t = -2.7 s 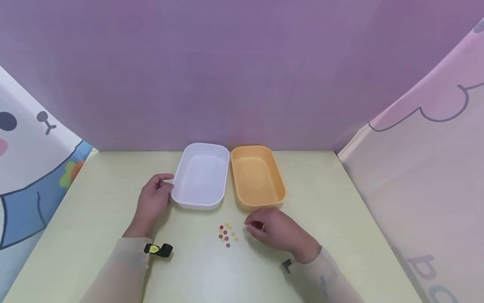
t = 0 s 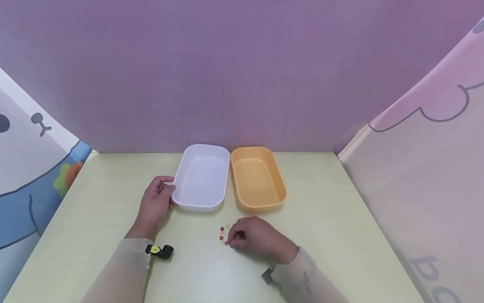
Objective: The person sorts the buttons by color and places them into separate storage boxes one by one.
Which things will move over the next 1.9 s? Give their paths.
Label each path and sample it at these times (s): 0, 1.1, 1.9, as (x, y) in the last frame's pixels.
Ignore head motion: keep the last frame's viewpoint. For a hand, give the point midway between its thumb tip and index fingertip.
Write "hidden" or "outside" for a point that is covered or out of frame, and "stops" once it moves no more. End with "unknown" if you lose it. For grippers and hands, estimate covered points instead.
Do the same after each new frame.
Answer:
small red button: hidden (235, 214) (252, 171)
right hand: (229, 245) (236, 217) (253, 171)

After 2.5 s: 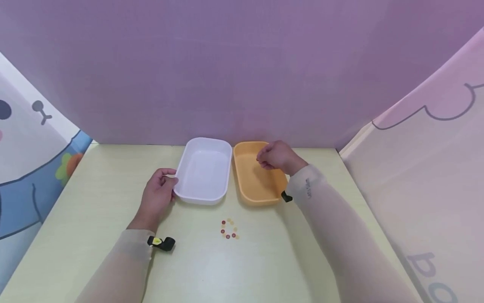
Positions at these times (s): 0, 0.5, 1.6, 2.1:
small red button: (258, 161) (259, 163) (256, 173) hidden
right hand: (258, 159) (260, 161) (256, 162) (242, 198)

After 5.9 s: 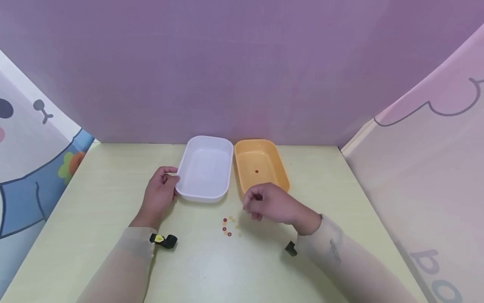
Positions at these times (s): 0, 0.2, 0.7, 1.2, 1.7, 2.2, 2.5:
small red button: (244, 209) (245, 203) (251, 179) (260, 162) (264, 154) (262, 170) (262, 170)
right hand: (245, 208) (246, 202) (252, 180) (260, 161) (262, 152) (265, 154) (265, 155)

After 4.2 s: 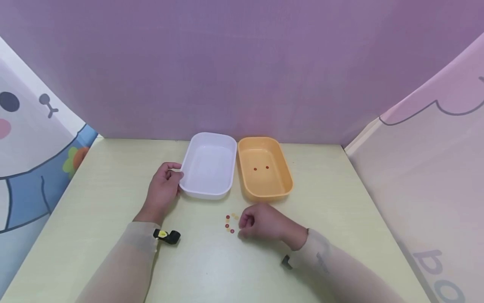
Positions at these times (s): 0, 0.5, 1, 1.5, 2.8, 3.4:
small yellow button: (242, 232) (242, 232) (241, 231) (241, 232) (230, 196) (229, 168)
right hand: (240, 233) (240, 235) (243, 234) (244, 235) (231, 200) (229, 168)

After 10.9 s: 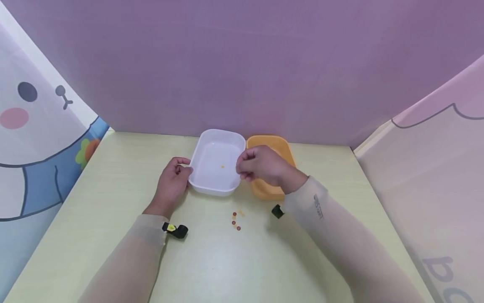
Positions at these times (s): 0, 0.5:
small yellow button: (237, 172) (231, 152)
right hand: (236, 170) (229, 149)

